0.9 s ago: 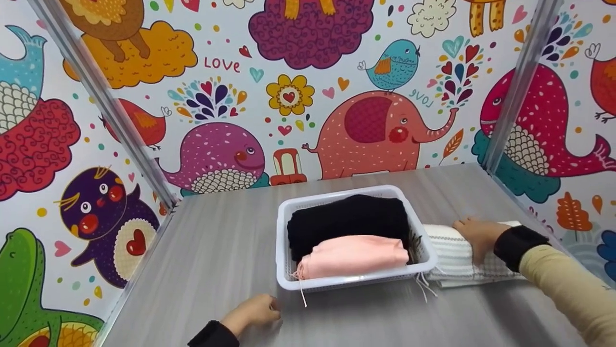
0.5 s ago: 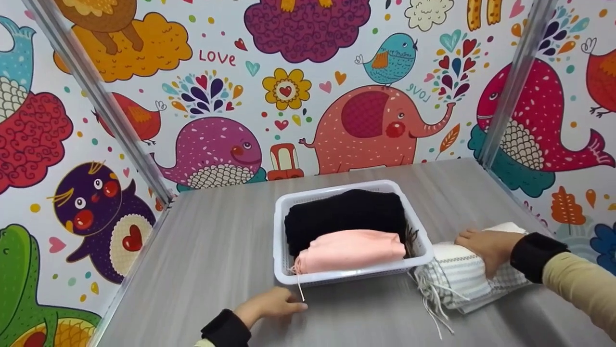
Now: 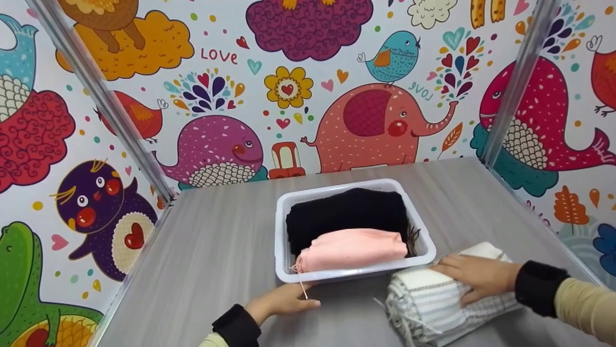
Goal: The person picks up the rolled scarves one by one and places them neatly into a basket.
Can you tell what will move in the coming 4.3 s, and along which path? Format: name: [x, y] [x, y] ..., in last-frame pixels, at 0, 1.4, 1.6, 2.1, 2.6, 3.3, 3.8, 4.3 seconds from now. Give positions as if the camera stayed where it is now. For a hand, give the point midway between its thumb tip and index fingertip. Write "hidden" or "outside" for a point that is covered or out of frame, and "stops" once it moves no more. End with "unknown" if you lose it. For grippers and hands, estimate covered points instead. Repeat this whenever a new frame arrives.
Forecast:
white plaid rolled scarf: [450, 294] [365, 304] [367, 302] [364, 305] [344, 308] [342, 173] [342, 183] [343, 197]
left hand: [321, 296] [322, 307] [320, 303] [320, 306] [298, 314] [297, 182] [306, 181] [324, 190]
right hand: [443, 292] [395, 288] [399, 286] [401, 297] [392, 302] [392, 151] [371, 165] unknown

